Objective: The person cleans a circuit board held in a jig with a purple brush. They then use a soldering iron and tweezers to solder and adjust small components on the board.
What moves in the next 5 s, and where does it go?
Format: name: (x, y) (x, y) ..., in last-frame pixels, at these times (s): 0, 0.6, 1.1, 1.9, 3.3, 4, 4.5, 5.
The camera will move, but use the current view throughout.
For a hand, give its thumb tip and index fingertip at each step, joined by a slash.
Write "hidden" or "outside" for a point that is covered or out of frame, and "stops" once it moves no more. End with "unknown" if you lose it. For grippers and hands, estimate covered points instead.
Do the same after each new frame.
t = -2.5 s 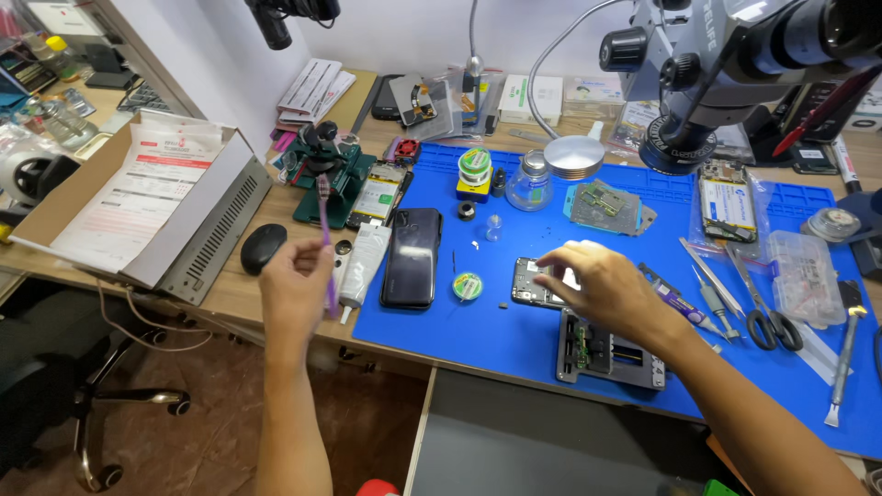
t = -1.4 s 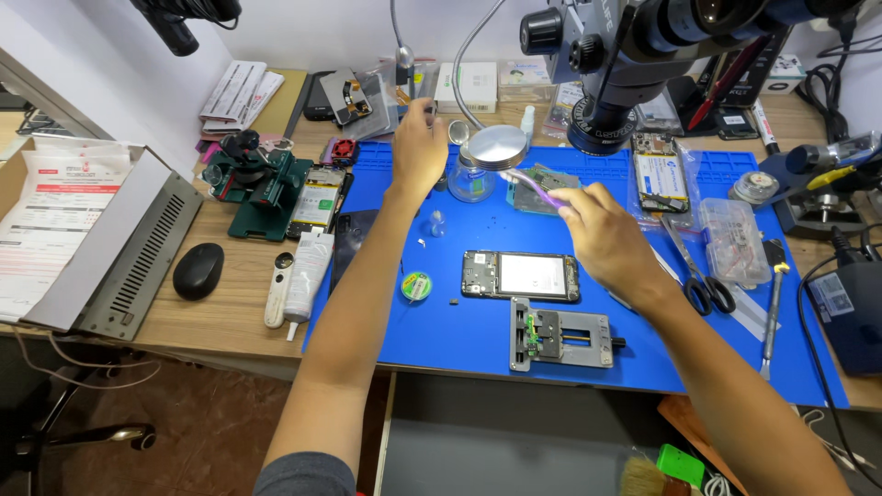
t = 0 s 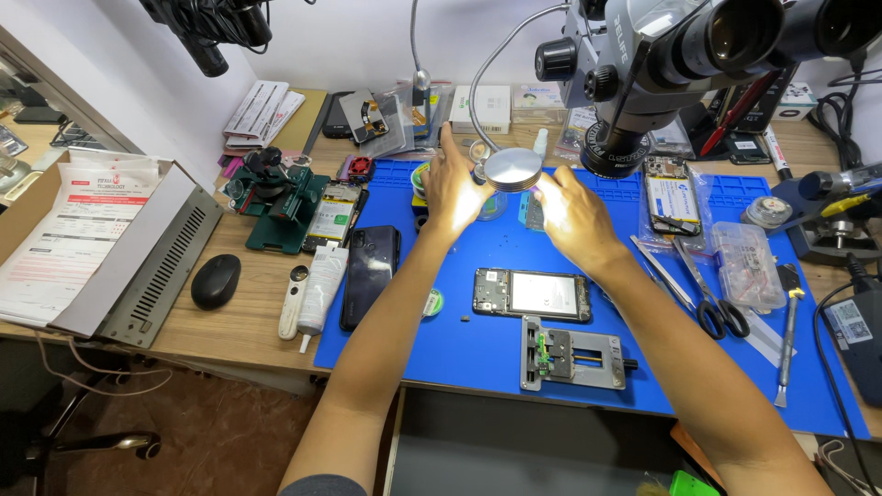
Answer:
purple toothbrush: hidden (598, 292) (589, 354) stops
left hand: (495, 178)/(445, 127) (467, 303)/(475, 286) (539, 385)/(537, 329) stops
right hand: (540, 193)/(540, 191) (605, 300)/(587, 293) (615, 364)/(607, 354) (610, 356)/(607, 351) (605, 352)/(606, 349) (602, 357)/(601, 352) stops

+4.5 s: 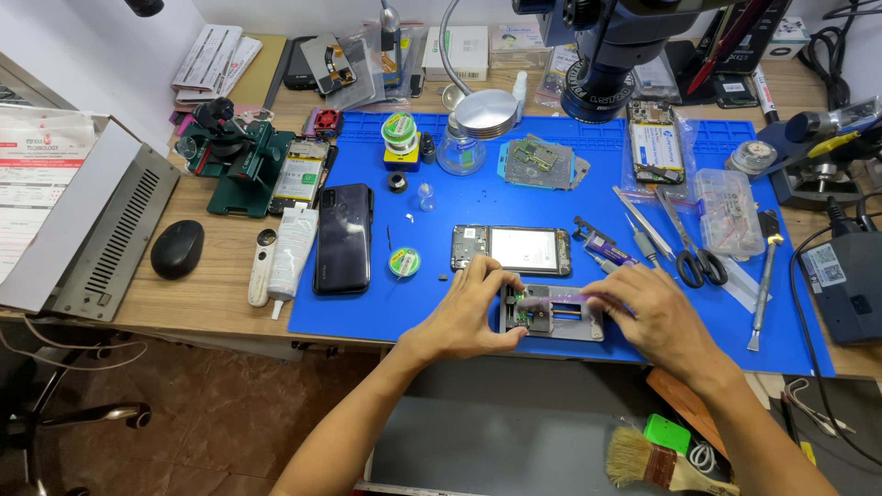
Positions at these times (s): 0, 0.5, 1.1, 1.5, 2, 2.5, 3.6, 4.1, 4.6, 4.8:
purple toothbrush: (568, 299) (566, 306) (567, 296) (565, 312) (571, 303) (508, 213) (468, 209) stops
clear plastic parts box: (729, 212) (729, 212) (729, 212) (729, 212) (729, 212) (729, 212) (605, 288) (536, 255) (533, 240) (533, 240)
left hand: (521, 337)/(519, 292) (521, 339)/(519, 291) (522, 339)/(519, 292) (521, 336)/(520, 293) (521, 340)/(519, 294) (524, 340)/(519, 282) (559, 316)/(531, 232) (517, 248)/(505, 232) (522, 230)/(507, 221) (524, 233)/(508, 215)
right hand: (586, 303)/(583, 297) (582, 308)/(580, 302) (586, 297)/(584, 294) (587, 320)/(577, 308) (590, 307)/(585, 302) (526, 218)/(520, 209) (612, 324)/(598, 269) (553, 269)/(551, 246) (551, 250)/(554, 226) (553, 236)/(549, 220)

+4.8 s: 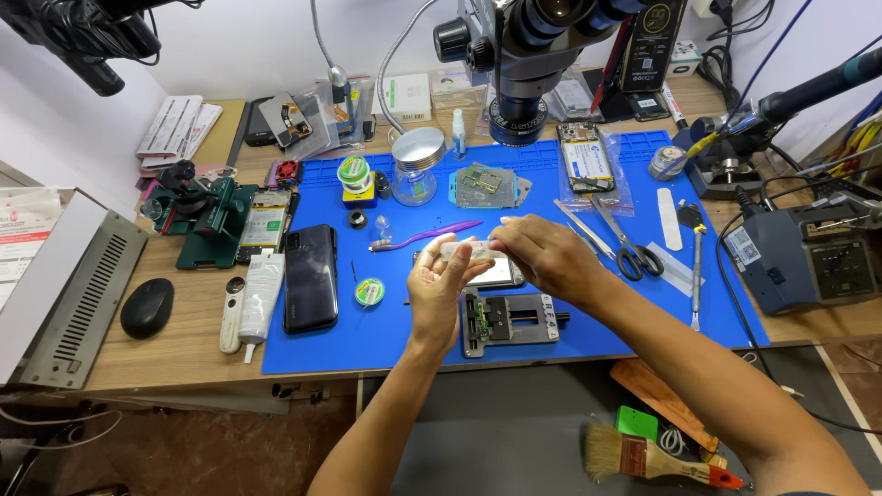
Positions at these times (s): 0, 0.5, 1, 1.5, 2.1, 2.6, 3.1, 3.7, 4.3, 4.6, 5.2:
clear plastic parts box: (475, 254) (522, 286) (494, 269) (488, 275) (478, 265) (466, 269) (495, 299) (661, 208) stops
left hand: (465, 248)/(454, 235) (511, 332)/(467, 235) (500, 315)/(443, 236) (497, 321)/(418, 240) (464, 298)/(440, 259) (446, 275)/(433, 255) (480, 341)/(459, 283) (462, 274)/(469, 256) (491, 300)/(493, 281) (480, 297)/(477, 280) (469, 286)/(473, 281)
right hand: (492, 247)/(487, 234) (498, 186)/(491, 189) (483, 300)/(494, 302) (484, 241)/(495, 238) (521, 240)/(501, 249) (480, 280)/(484, 265) (504, 330)/(501, 287) (640, 212)/(680, 194) (500, 283)/(497, 275) (484, 286)/(480, 271) (476, 287)/(478, 277)

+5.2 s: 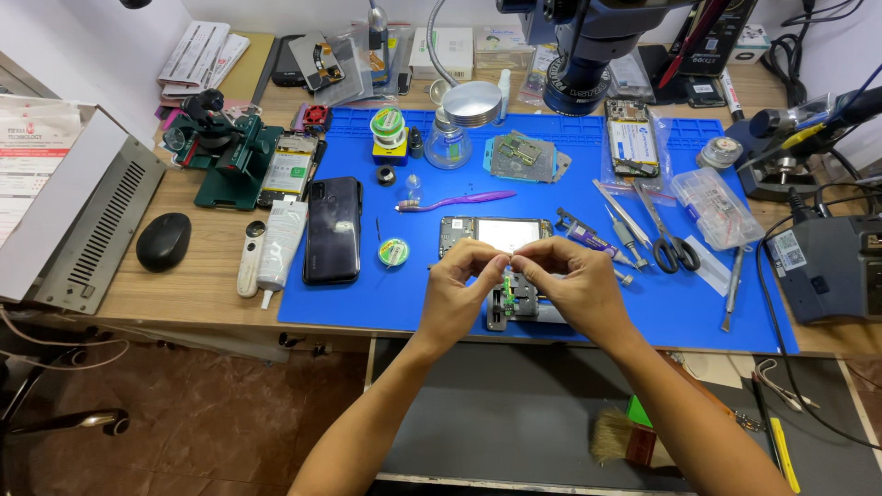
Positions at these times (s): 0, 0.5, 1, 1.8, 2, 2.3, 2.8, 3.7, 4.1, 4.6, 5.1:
left hand: (506, 260)/(510, 255) (502, 273)/(504, 272) (497, 265)/(502, 267) (468, 264)/(478, 256) (469, 265)/(478, 256) (470, 266)/(479, 257) (462, 274)/(483, 269) (479, 293)/(496, 281) (514, 320)/(505, 272) (508, 315)/(507, 276) (508, 316)/(508, 277)
right hand: (512, 262)/(515, 252) (510, 276)/(507, 270) (505, 274)/(506, 268) (509, 296)/(510, 292) (510, 298)/(509, 294) (510, 299)/(509, 293) (514, 297)/(510, 294) (591, 292)/(583, 271) (598, 315)/(590, 294) (594, 308)/(583, 284) (591, 312)/(583, 284)

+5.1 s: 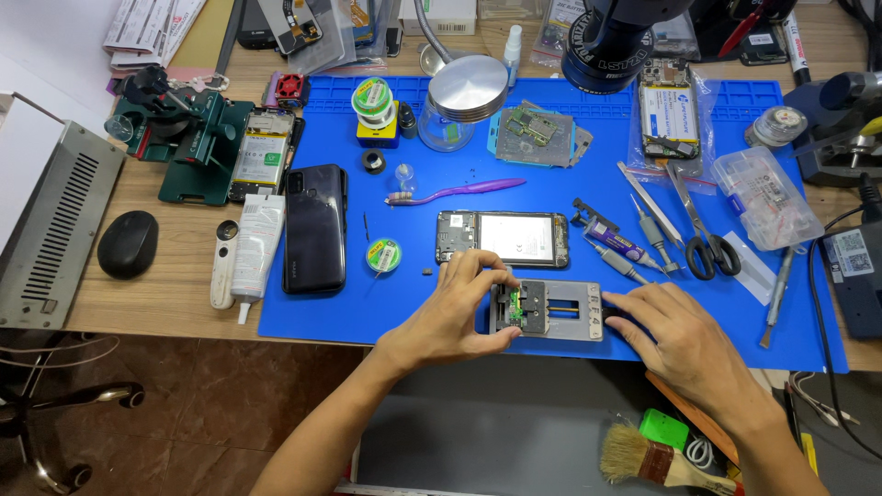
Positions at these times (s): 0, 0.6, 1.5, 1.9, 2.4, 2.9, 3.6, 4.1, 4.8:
small green circuit board: (515, 307) (515, 311) (516, 307) (495, 278) (513, 305) (518, 319) stops
left hand: (516, 335)/(516, 289) (517, 339)/(514, 292) (517, 334)/(519, 287) (502, 310)/(490, 257) (516, 334)/(512, 283) (520, 350)/(514, 300) stops
right hand: (612, 328)/(605, 294) (609, 332)/(614, 309) (614, 332)/(612, 298) (512, 335)/(513, 322) (552, 319)/(548, 309) (581, 326)/(581, 314) (616, 311)/(609, 282) (619, 324)/(609, 289) (616, 323)/(611, 309)

